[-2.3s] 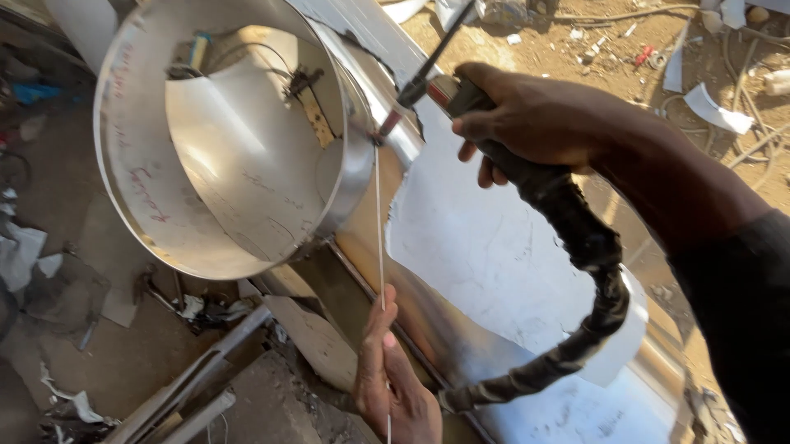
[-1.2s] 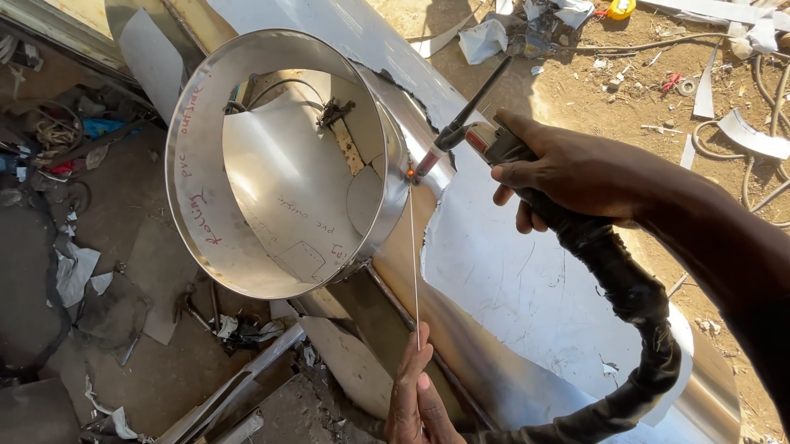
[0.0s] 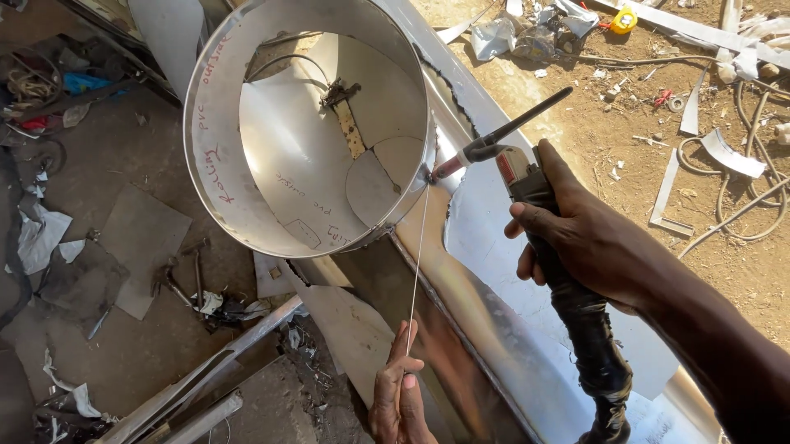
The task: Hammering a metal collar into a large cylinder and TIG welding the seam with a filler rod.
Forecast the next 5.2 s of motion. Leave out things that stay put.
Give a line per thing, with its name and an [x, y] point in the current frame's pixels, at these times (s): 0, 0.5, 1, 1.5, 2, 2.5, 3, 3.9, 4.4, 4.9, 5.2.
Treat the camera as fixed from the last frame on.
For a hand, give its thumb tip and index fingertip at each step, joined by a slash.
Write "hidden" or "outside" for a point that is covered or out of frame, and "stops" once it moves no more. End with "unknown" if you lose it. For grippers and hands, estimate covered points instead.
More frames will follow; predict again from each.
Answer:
TIG welding torch with black taped handle: [533, 195] [533, 205] [536, 209] [536, 205] [539, 214] [533, 208] [530, 216] [529, 226] [516, 240] [507, 250] [507, 251]
thin metal filler rod: [412, 308] [413, 313] [422, 319] [415, 318] [412, 320] [411, 317] [414, 322] [405, 321] [395, 320] [395, 326] [397, 331]
left hand: [406, 379]/[430, 373] [403, 381]/[427, 372] [415, 381]/[436, 372] [405, 385]/[430, 384] [403, 385]/[426, 382] [400, 383]/[425, 380] [404, 384]/[430, 380] [393, 381]/[402, 366] [389, 367]/[392, 327] [387, 376]/[398, 344] [385, 398]/[405, 396]
right hand: [517, 210]/[532, 145] [515, 216]/[542, 153] [517, 222]/[520, 177] [518, 215]/[531, 162] [520, 225]/[523, 183] [516, 223]/[525, 163] [515, 230]/[525, 178] [514, 242]/[541, 176] [496, 253]/[535, 190] [487, 266]/[519, 204] [488, 272]/[515, 209]

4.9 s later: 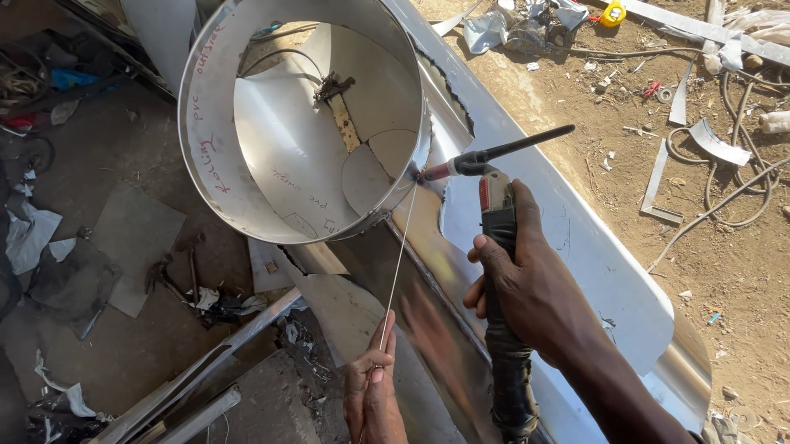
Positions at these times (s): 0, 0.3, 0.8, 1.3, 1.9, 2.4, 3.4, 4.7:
TIG welding torch with black taped handle: [499, 224] [499, 225] [500, 227] [491, 243] [478, 249] [476, 251] [477, 252] [475, 263]
thin metal filler rod: [389, 308] [391, 309] [389, 313] [371, 320] [364, 324] [367, 327] [365, 325] [360, 327]
left hand: [382, 356]/[392, 326] [381, 374]/[400, 371] [374, 382]/[395, 379] [357, 383]/[376, 366] [346, 384]/[362, 347] [348, 388]/[364, 349] [347, 388]/[366, 351] [343, 391]/[360, 356]
right hand: [479, 239]/[510, 180] [480, 245]/[506, 186] [482, 241]/[519, 178] [471, 257]/[515, 194] [455, 263]/[505, 199] [456, 273]/[492, 201] [459, 265]/[506, 203] [454, 279]/[510, 217]

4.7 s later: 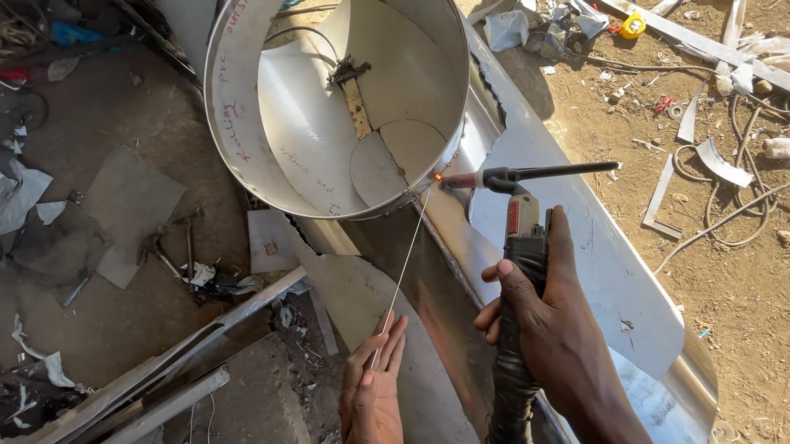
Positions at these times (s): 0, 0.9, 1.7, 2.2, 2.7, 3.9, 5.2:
TIG welding torch with black taped handle: [525, 249] [526, 241] [525, 240] [523, 240] [527, 242] [501, 259] [513, 260]
thin metal filler rod: [391, 308] [394, 302] [394, 302] [391, 304] [392, 307] [363, 317] [349, 317]
left hand: [371, 372]/[389, 338] [371, 363]/[392, 330] [372, 361]/[392, 329] [369, 364]/[389, 329] [363, 373]/[385, 339] [340, 372]/[362, 340] [317, 382]/[341, 360]
right hand: [506, 263]/[562, 207] [507, 253]/[557, 198] [506, 252]/[559, 198] [503, 257]/[536, 195] [508, 255]/[558, 197] [478, 269]/[539, 219] [491, 269]/[548, 215]

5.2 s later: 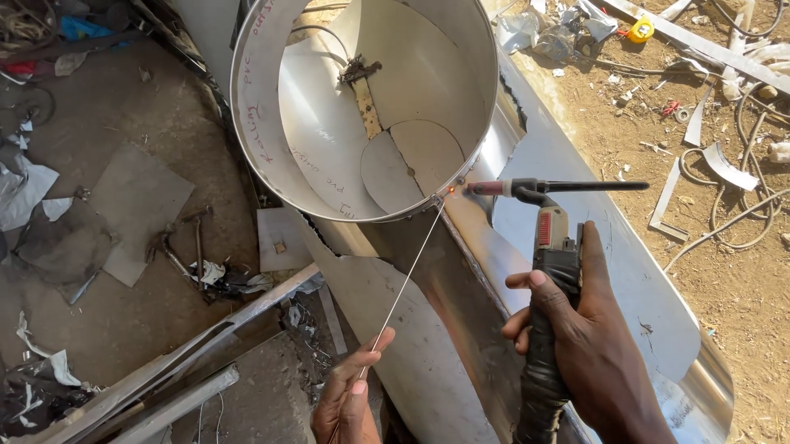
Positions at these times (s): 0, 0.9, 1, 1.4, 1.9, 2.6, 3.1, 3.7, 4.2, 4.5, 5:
TIG welding torch with black taped handle: [555, 263] [523, 306] [513, 316] [437, 400] [366, 372] [353, 343] [355, 340] [375, 335] [355, 339] stops
thin metal filler rod: [388, 318] [330, 302] [314, 310] [232, 324] [186, 275] [254, 255] [292, 241] [277, 244] [286, 248] [284, 249] [276, 257]
left hand: [359, 382]/[381, 361] [295, 336]/[306, 340] [286, 341]/[297, 347] [208, 339]/[244, 324] [170, 282]/[210, 274] [225, 263]/[241, 265] [255, 251]/[268, 254] [245, 258]/[266, 253] [252, 259]/[267, 258] [256, 259]/[267, 259] [245, 267]/[261, 267]
right hand: [537, 272]/[589, 219] [502, 324]/[557, 258] [491, 344]/[552, 270] [419, 426]/[485, 349] [347, 391]/[414, 341] [342, 361]/[388, 328] [341, 353]/[390, 325] [359, 348]/[408, 329] [338, 353]/[388, 332] stops

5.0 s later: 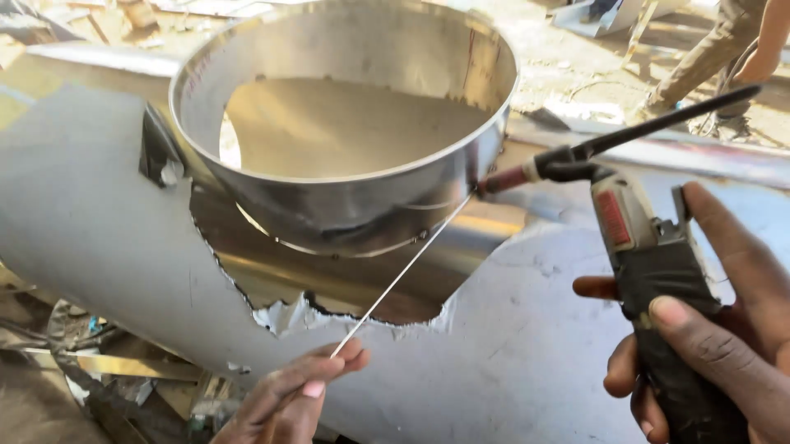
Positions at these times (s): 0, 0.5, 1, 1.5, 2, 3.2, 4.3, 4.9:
TIG welding torch with black taped handle: [649, 264] [663, 256] [651, 260] [642, 275] [635, 284] [638, 292] [641, 289] [664, 282]
thin metal filler rod: [360, 323] [367, 315] [364, 314] [369, 316] [373, 329] [374, 348] [380, 337] [385, 357]
left hand: [304, 394]/[340, 372] [309, 394]/[338, 372] [310, 390]/[344, 373] [320, 390]/[342, 369] [327, 406]/[350, 381] [328, 422]/[365, 391] [338, 421]/[363, 394] outside/[349, 435]
right hand: [674, 305]/[692, 177] [681, 295]/[695, 175] [648, 286]/[677, 153] [659, 318]/[696, 189] [649, 329]/[689, 205] [640, 337]/[669, 215] [643, 332]/[670, 218] [669, 326]/[690, 205]

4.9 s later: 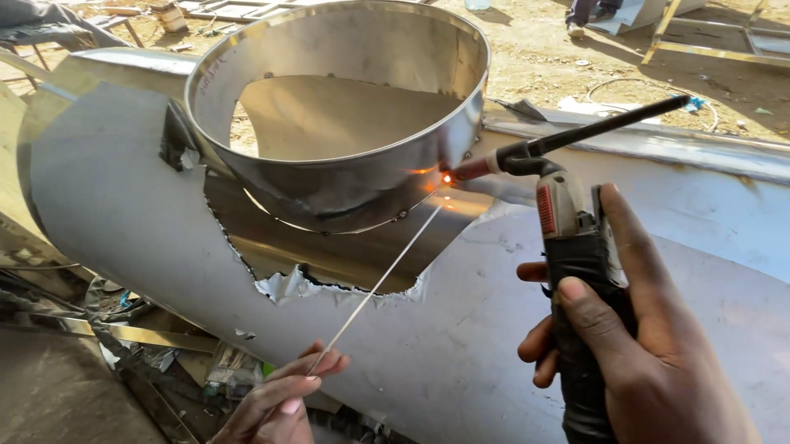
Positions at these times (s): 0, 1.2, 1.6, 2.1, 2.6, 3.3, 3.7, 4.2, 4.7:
TIG welding torch with black taped handle: [576, 252] [559, 283] [540, 279] [523, 285] [506, 292] [501, 293] [511, 287] [513, 285] [509, 291]
thin metal filler rod: [351, 321] [329, 318] [339, 307] [312, 319] [315, 317] [314, 318] [319, 321] stops
left hand: [291, 403]/[313, 381] [283, 391]/[308, 375] [287, 385]/[313, 362] [277, 376]/[304, 351] [280, 369]/[304, 347] [269, 396]/[284, 369] [284, 379]/[308, 359] [286, 376]/[309, 358] [291, 376]/[311, 355]
right hand: [572, 287]/[605, 186] [566, 314]/[607, 198] [536, 316]/[590, 222] [510, 323]/[574, 224] [484, 324]/[547, 235] [481, 328]/[552, 240] [497, 322]/[563, 233] [505, 321]/[566, 226] [488, 328]/[550, 239]

